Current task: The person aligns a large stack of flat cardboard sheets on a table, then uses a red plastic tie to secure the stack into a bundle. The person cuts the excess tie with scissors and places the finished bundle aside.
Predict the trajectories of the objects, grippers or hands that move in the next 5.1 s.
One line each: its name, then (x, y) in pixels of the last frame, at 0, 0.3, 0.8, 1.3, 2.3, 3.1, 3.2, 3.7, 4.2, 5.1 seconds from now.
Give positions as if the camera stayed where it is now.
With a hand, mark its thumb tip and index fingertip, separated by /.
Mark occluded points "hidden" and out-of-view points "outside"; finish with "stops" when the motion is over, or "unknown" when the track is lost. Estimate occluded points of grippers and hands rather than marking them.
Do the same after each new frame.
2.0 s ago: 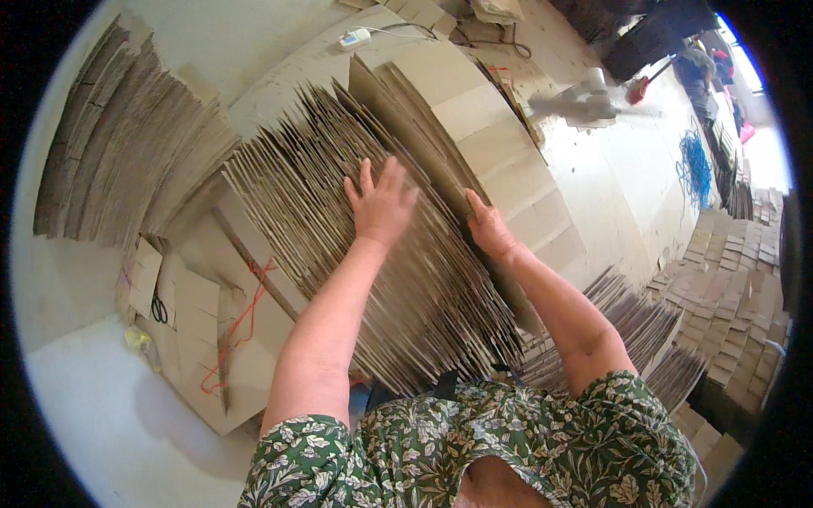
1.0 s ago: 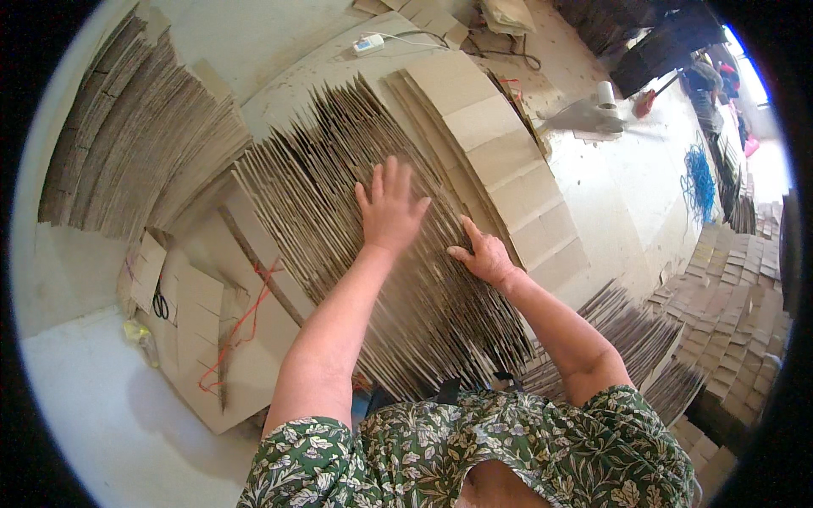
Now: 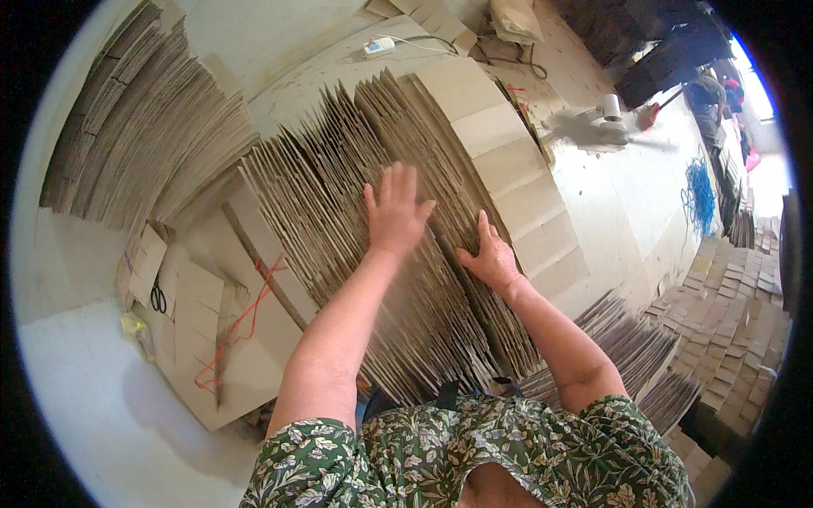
large stack of flat cardboard sheets: (391, 239) (395, 236) (390, 236) (390, 236) (392, 235) (385, 234) (389, 229) (406, 224) (386, 232) (381, 237)
left hand: (433, 200)/(410, 166) (431, 200)/(409, 167) (435, 202)/(410, 164) (426, 203)/(400, 168) (426, 206)/(400, 175) (422, 207)/(404, 178) (420, 207)/(405, 179) (417, 209)/(397, 184) (416, 207)/(395, 183) (422, 214)/(394, 178)
right hand: (460, 251)/(486, 209) (469, 243)/(486, 201) (450, 232)/(463, 193) (438, 236)/(463, 190) (444, 235)/(472, 189) (438, 227)/(458, 185) (439, 226)/(458, 186) (449, 228)/(472, 176) (456, 226)/(469, 176) (436, 241)/(456, 191)

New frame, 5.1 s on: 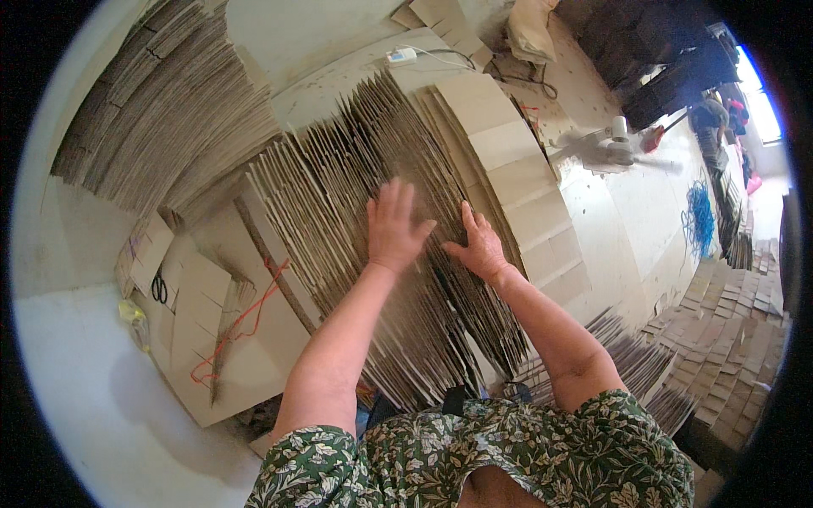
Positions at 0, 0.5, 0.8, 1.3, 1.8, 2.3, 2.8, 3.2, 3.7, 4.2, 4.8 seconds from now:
left hand: (432, 221)/(408, 185) (440, 225)/(414, 180) (438, 223)/(409, 179) (440, 222)/(412, 179) (437, 222)/(409, 181) (435, 221)/(407, 180) (444, 217)/(418, 176) (422, 255)/(401, 225) (392, 263)/(386, 238) (431, 253)/(400, 238) (430, 260)/(395, 238)
right hand: (444, 249)/(466, 202) (434, 245)/(466, 197) (438, 242)/(476, 192) (439, 238)/(477, 191) (457, 227)/(483, 178) (451, 253)/(479, 201) (429, 262)/(461, 210) (434, 258)/(473, 205) (443, 252)/(480, 200) (435, 247)/(476, 197) (442, 249)/(478, 199)

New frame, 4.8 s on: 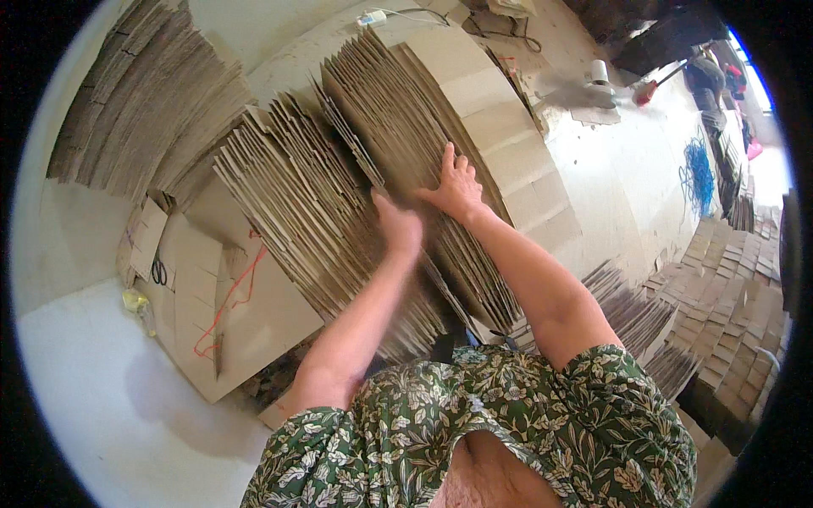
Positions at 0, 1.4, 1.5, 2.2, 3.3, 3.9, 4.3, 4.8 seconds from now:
left hand: (409, 207)/(373, 188) (418, 188)/(381, 166) (418, 187)/(381, 163) (387, 199)/(357, 176) (377, 222)/(348, 215) (376, 234)/(347, 216) (379, 218)/(348, 195) (399, 191)/(370, 180)

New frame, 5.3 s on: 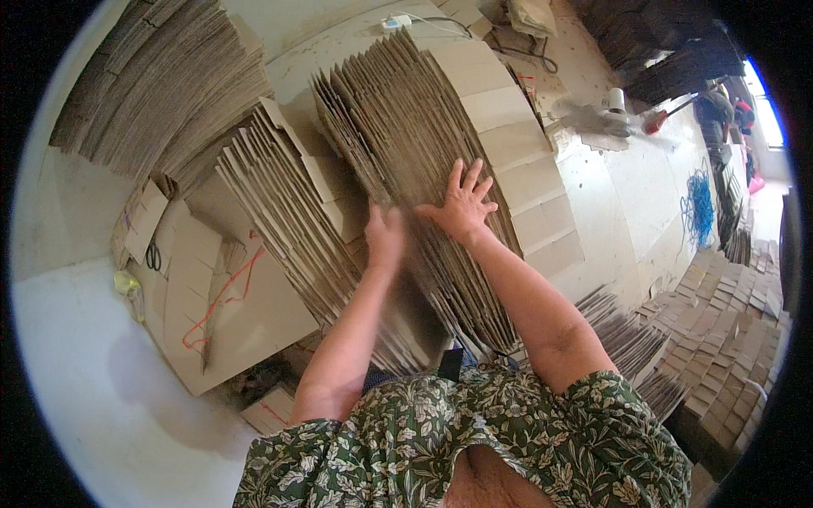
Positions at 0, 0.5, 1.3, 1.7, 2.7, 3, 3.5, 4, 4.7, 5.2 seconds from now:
large stack of flat cardboard sheets: (381, 201) (378, 204) (379, 205) (380, 203) (409, 201) (403, 203) (407, 198) (402, 203) (400, 204) (409, 203)
left hand: (394, 210)/(373, 194) (382, 211)/(358, 202) (386, 221)/(367, 217) (413, 206)/(401, 209) (369, 218)/(347, 220) (368, 228)/(344, 221) (384, 214)/(338, 210) (359, 221)/(334, 215) (340, 234)/(303, 222) (381, 224)/(336, 219)

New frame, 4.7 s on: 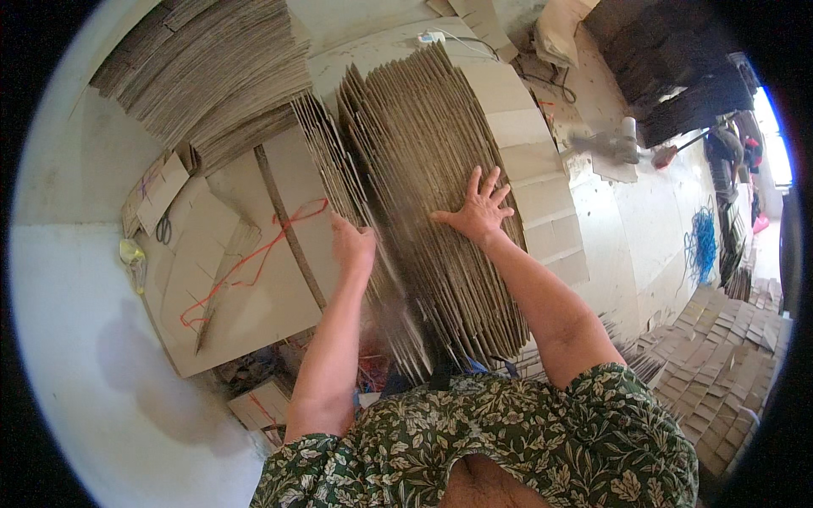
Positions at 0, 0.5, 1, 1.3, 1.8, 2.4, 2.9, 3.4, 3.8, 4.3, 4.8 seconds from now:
left hand: (360, 228)/(325, 212) (402, 221)/(358, 212) (396, 229)/(343, 215) (386, 233)/(335, 217) (363, 236)/(317, 214) (410, 203)/(354, 193) (389, 217)/(335, 197) (365, 226)/(316, 200) (362, 219)/(317, 189) (409, 189)/(350, 174) (386, 203)/(334, 181)

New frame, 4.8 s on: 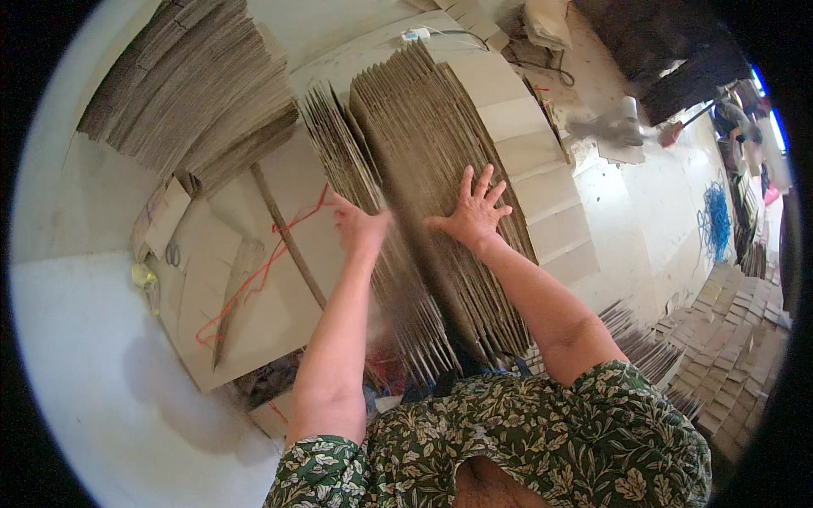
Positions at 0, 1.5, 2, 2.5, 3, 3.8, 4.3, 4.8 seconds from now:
large stack of flat cardboard sheets: (424, 211) (429, 206) (410, 219) (401, 211) (391, 208) (378, 226) (376, 224) (370, 218)
left hand: (383, 210)/(328, 193) (398, 224)/(341, 215) (368, 244)/(349, 241) (361, 242)/(340, 231) (342, 225)/(338, 223) (329, 254)/(311, 253) (378, 241)/(346, 210) (346, 99)/(325, 88)
right hand: (428, 227)/(473, 169) (465, 188)/(503, 157) (453, 208)/(466, 185) (457, 205)/(466, 192) (428, 189)/(444, 166) (416, 221)/(435, 200) (420, 223)/(436, 201) (420, 225)/(444, 206)

